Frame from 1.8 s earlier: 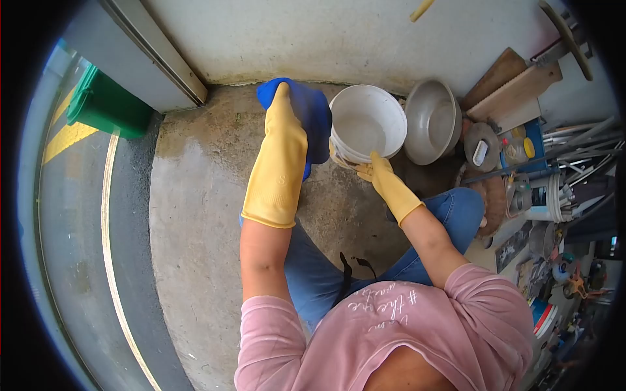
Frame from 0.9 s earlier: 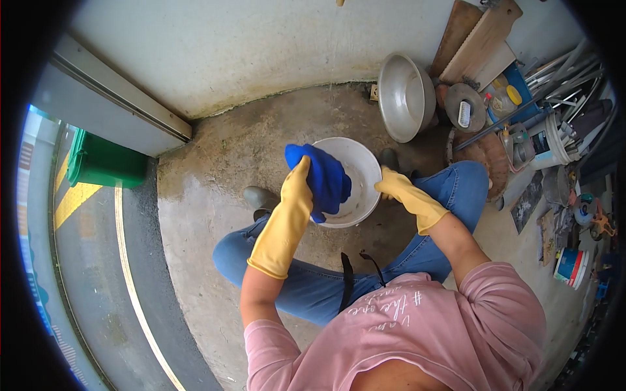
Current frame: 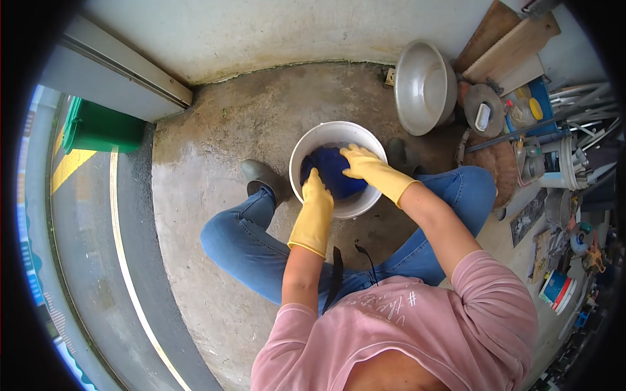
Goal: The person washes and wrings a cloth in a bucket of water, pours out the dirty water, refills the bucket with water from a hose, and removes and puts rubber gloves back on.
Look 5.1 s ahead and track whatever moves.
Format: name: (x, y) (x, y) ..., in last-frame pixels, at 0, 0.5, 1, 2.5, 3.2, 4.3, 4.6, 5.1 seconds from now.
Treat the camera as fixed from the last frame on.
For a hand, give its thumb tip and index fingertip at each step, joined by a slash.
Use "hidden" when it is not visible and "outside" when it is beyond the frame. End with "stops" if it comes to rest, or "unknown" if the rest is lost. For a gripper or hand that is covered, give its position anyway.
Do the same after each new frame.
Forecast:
blue cloth: (333, 172) (326, 168) (339, 174) (333, 172) (335, 178) (335, 173) (324, 190) (333, 175)
left hand: (314, 168)/(312, 176) (311, 166)/(315, 175) (310, 157)/(327, 160) (300, 154)/(322, 159) (325, 167)/(323, 167) (304, 161)/(318, 160) (306, 161)/(330, 155) (314, 165)/(315, 170)
right hand: (347, 174)/(342, 152) (339, 178)/(330, 165) (344, 175)/(331, 167) (335, 174)/(317, 167) (343, 169)/(342, 161) (341, 174)/(323, 168) (308, 190)/(308, 179) (331, 159)/(338, 155)

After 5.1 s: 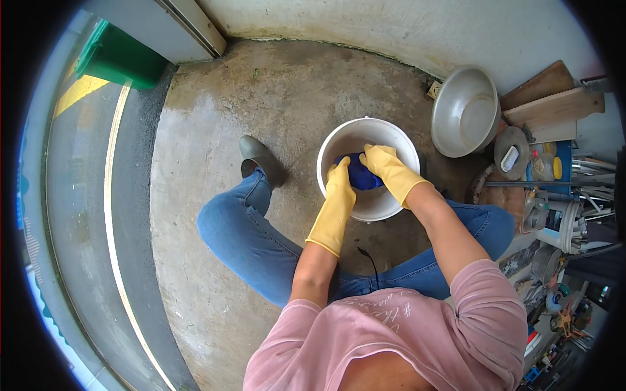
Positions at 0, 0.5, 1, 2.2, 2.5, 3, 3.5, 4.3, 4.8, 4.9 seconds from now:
blue cloth: (360, 172) (356, 172) (370, 163) (351, 173) (354, 177) (369, 171) (362, 173) (374, 169) (387, 174) (395, 172)
left hand: (347, 157)/(343, 161) (341, 154)/(339, 162) (333, 141)/(356, 142) (341, 155)/(340, 164) (341, 154)/(339, 161) (336, 147)/(351, 152) (354, 150)/(372, 148) (361, 149)/(352, 148) (372, 196)/(375, 151) (378, 201)/(376, 150)
right hand: (362, 155)/(369, 152) (365, 158)/(368, 149) (377, 160)/(367, 145) (367, 188)/(351, 168) (362, 175)/(359, 159) (382, 182)/(369, 163) (349, 193)/(352, 185) (381, 151)/(386, 145) (392, 143)/(389, 145) (405, 137)/(398, 142)

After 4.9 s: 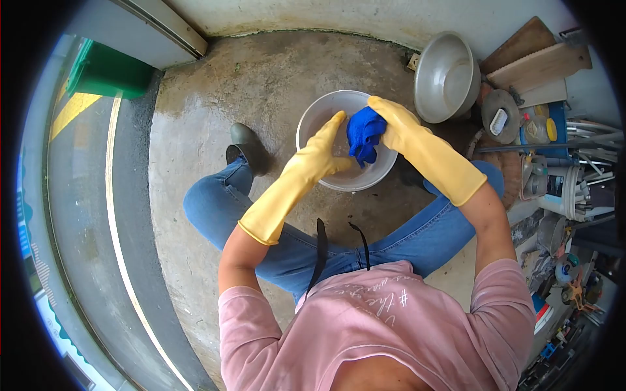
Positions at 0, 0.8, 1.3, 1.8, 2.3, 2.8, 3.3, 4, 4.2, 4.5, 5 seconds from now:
blue cloth: (365, 134) (337, 131) (344, 107) (346, 110) (336, 118) (333, 116) (338, 99) (347, 113) (343, 103) (340, 100) (334, 127)
left hand: (351, 163)/(344, 115) (321, 111)/(336, 121) (315, 109)/(322, 113) (297, 102)/(308, 98) (313, 106)/(328, 104) (302, 102)/(316, 99) (243, 88)/(250, 84) (334, 103)/(343, 96) (346, 118)/(345, 107) (350, 129)/(343, 98) (336, 106)/(348, 109)
right hand: (370, 98)/(365, 105) (343, 139)/(355, 100) (365, 99)/(360, 102) (374, 95)/(363, 97) (346, 127)/(349, 98) (365, 107)/(356, 104) (421, 60)/(415, 56) (359, 104)/(349, 99) (363, 103)/(347, 101) (364, 108)/(348, 98) (352, 123)/(346, 92)

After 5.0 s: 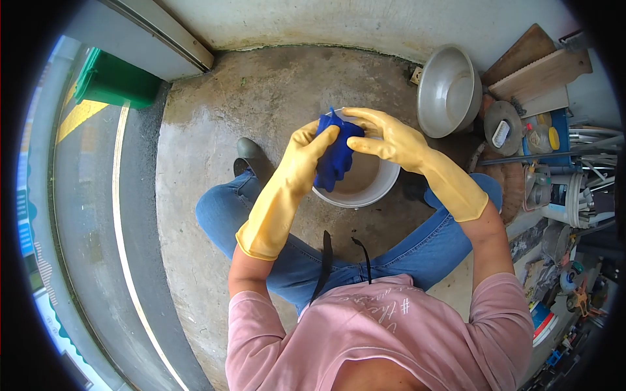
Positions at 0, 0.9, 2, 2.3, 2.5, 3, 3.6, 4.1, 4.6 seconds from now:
blue cloth: (335, 149) (342, 144) (326, 147) (318, 147) (320, 147) (303, 135) (322, 122) (301, 155) (333, 141)
left hand: (337, 128)/(349, 131) (346, 148)/(357, 140) (302, 130)/(311, 117) (292, 122)/(301, 109) (294, 125)/(303, 107) (247, 110)/(252, 101) (250, 107)/(261, 99) (242, 114)/(253, 105) (295, 114)/(304, 113)
right hand: (352, 145)/(347, 113) (359, 136)/(366, 128) (370, 162)/(369, 147) (360, 201)/(355, 183) (364, 192)/(353, 171) (370, 166)/(371, 160) (404, 124)/(411, 111) (368, 202)/(374, 192) (387, 131)/(394, 122)

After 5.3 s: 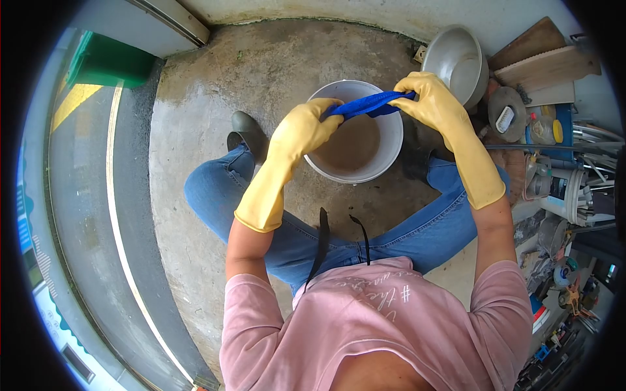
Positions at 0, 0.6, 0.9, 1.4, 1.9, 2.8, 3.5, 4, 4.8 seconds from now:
blue cloth: (364, 106) (349, 124) (345, 126) (356, 131) (348, 109) (340, 119) (360, 130) (359, 115) (345, 126)
left hand: (341, 119)/(340, 106) (342, 138)/(336, 129) (333, 157)/(327, 148) (334, 145)/(334, 129) (334, 99)/(339, 90) (349, 128)/(343, 119) (362, 149)/(361, 124) (327, 87)/(346, 91) (353, 111)/(344, 103)
right hand: (395, 103)/(397, 93) (363, 143)/(366, 140) (361, 139)/(360, 140) (379, 130)/(382, 122) (372, 109)/(375, 113) (387, 94)/(383, 96) (356, 122)/(342, 108) (378, 101)/(352, 92) (332, 155)/(334, 135)

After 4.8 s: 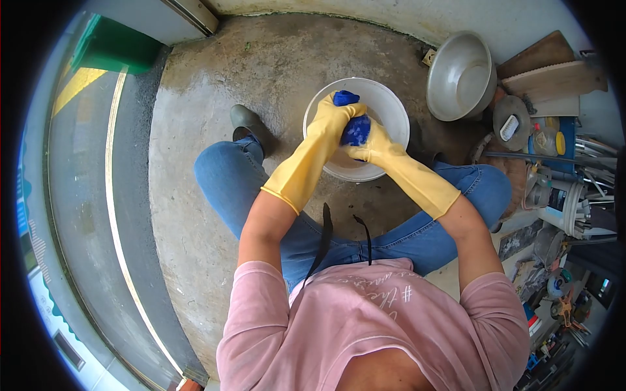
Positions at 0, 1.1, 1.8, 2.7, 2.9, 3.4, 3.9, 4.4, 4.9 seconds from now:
blue cloth: (353, 123) (352, 106) (328, 113) (360, 110) (358, 118) (364, 102) (352, 128) (348, 144) (356, 135)
left hand: (363, 109)/(353, 100) (326, 76)/(330, 77) (327, 81)/(326, 80) (366, 111)/(361, 91) (363, 125)/(363, 97) (331, 96)/(331, 90) (338, 85)/(334, 76) (336, 119)/(333, 127) (333, 117)/(333, 129)
right hand: (338, 152)/(341, 132) (364, 110)/(354, 94) (362, 114)/(360, 122) (359, 120)/(349, 107) (373, 106)/(363, 100) (390, 102)/(384, 80) (359, 108)/(357, 99) (353, 138)/(350, 124) (354, 117)/(349, 107)

